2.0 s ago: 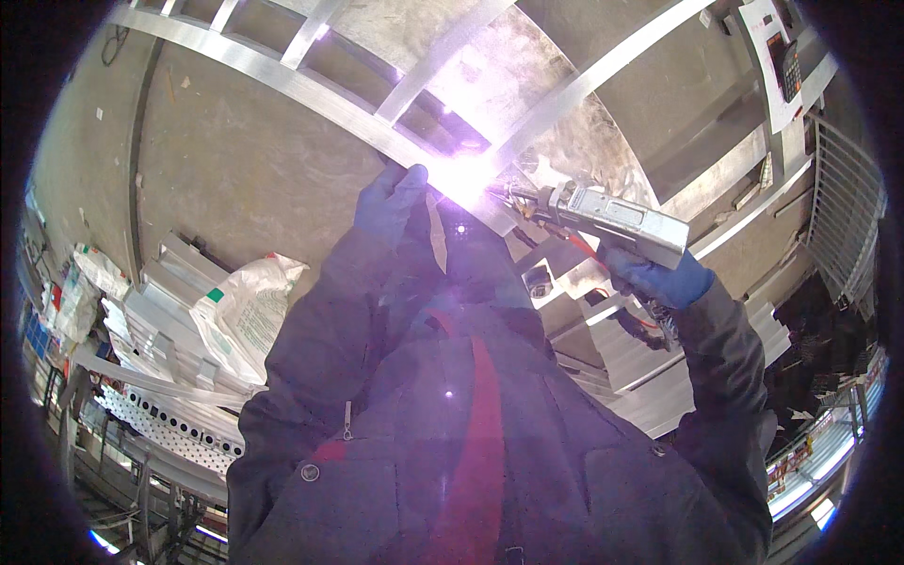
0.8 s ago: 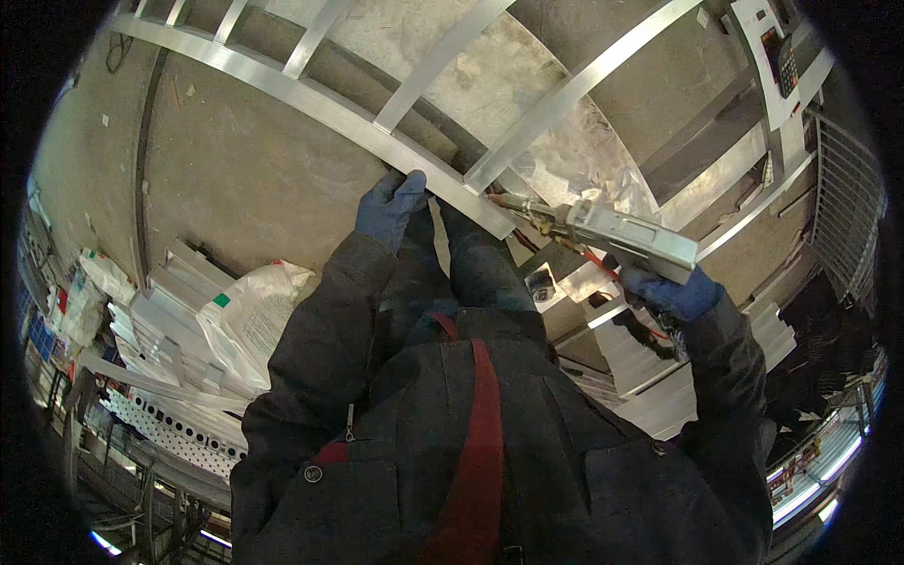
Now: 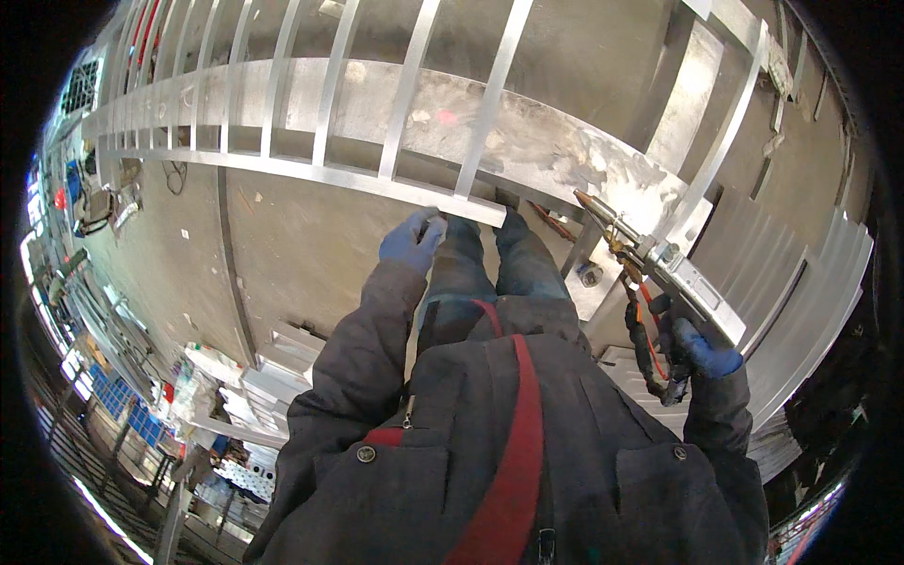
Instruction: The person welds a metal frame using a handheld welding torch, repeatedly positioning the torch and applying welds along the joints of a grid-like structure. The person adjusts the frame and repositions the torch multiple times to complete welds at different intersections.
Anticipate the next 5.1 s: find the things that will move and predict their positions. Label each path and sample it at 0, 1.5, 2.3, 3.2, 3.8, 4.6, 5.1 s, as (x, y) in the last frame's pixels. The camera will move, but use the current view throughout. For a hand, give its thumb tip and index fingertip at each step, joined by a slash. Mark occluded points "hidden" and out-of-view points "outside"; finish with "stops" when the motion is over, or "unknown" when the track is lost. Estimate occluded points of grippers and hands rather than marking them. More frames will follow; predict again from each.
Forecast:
silver handheld welding torch with cable: (684, 285) (604, 350) (526, 435) outside (614, 543) (368, 499) (485, 513)
left hand: (440, 225)/(435, 213) (404, 315)/(397, 292) (356, 364)/(356, 340) (574, 424)/(575, 422) (464, 409)/(470, 396) (326, 478)/(325, 471) (361, 458)/(366, 449)
right hand: (678, 325)/(671, 294) (576, 385)/(584, 356) (508, 450)/(509, 433) outside/(650, 557) (610, 539)/(606, 530) (360, 497)/(349, 490) (473, 509)/(460, 501)

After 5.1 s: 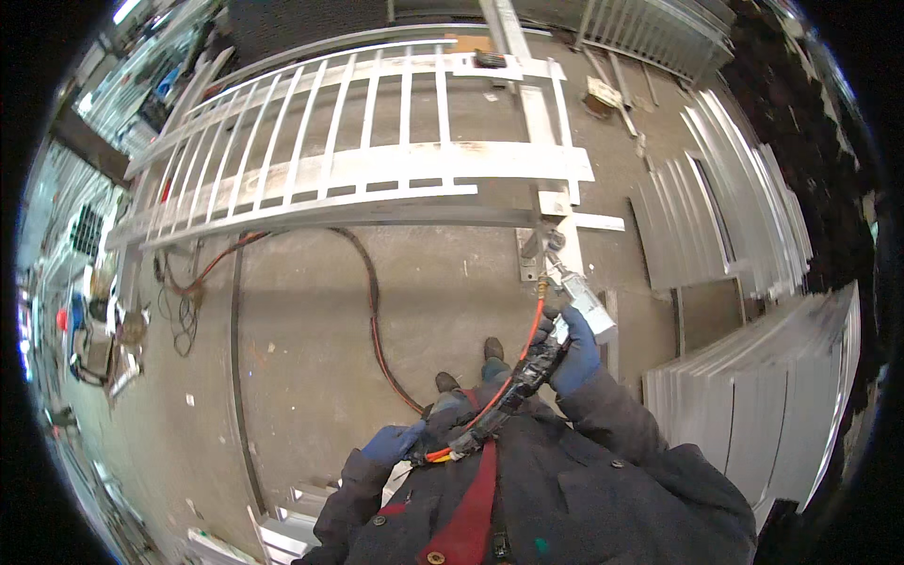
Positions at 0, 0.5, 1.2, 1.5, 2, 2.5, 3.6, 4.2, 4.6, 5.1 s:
silver handheld welding torch with cable: (581, 304) (575, 309) (517, 323) (493, 326) (525, 303) (551, 254) (545, 238) (533, 236) (522, 251) (490, 260)
left hand: (423, 432)/(427, 439) (424, 416)/(424, 404) (504, 398)/(501, 393) (506, 383)/(503, 383) (543, 346)/(539, 353) (567, 290)/(563, 300) (576, 261)/(571, 269) (565, 256)/(563, 264) (554, 268)/(550, 278) (515, 268)/(516, 277)
right hand: (567, 310)/(548, 313) (555, 316)/(543, 319) (506, 366)/(501, 356) (600, 364)/(590, 354) (671, 329)/(663, 326) (695, 274)/(688, 276) (683, 184)/(679, 189) (667, 161)/(663, 166) (659, 153)/(656, 157) (634, 149)/(634, 152)

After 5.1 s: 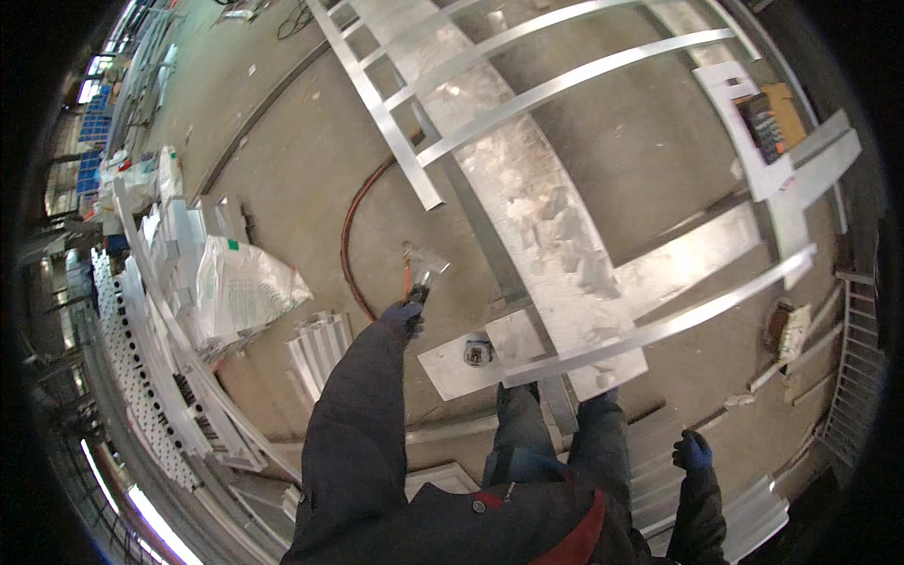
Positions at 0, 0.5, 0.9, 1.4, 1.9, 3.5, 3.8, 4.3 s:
silver handheld welding torch with cable: (425, 264) hidden hidden hidden (753, 404) (817, 397) (831, 328) (811, 268)
left hand: (420, 303)/(419, 306) (490, 274)/(487, 275) (509, 270)/(504, 270) (462, 269)/(461, 267) (506, 463)/(502, 449) (795, 442)/(786, 415) (821, 364)/(808, 350) (812, 309)/(799, 304)
right hand: (686, 434)/(683, 433) (602, 350)/(599, 353) (578, 325)/(574, 329) (620, 312)/(613, 316) (747, 388)/(740, 389) (814, 450)/(807, 439) (852, 386)/(845, 380) (881, 299)/(876, 298)

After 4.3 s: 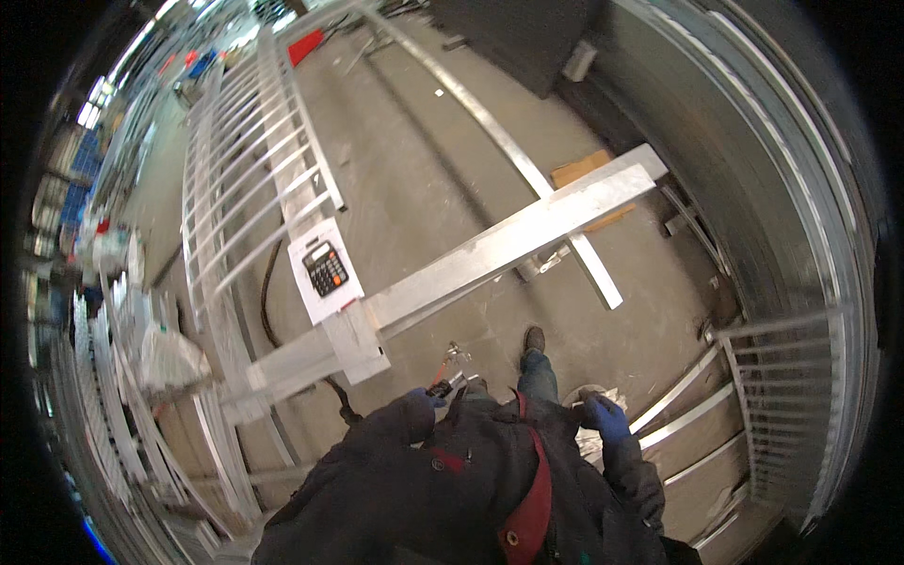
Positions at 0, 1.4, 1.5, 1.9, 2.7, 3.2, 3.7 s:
silver handheld welding torch with cable: (458, 370) (452, 266) (441, 257) (425, 220) (537, 104) (477, 118) (450, 126)
left hand: (445, 410)/(436, 404) (454, 325)/(450, 333) (455, 326)/(452, 334) (459, 333)/(451, 338) (389, 332)/(380, 336) (333, 283)/(314, 282) (327, 264)/(324, 258)
right hand: (590, 398)/(582, 397) (444, 263)/(454, 267) (434, 268)/(444, 274) (427, 242)/(426, 248) (522, 139)/(519, 138) (462, 160)/(460, 147) (438, 170)/(436, 155)

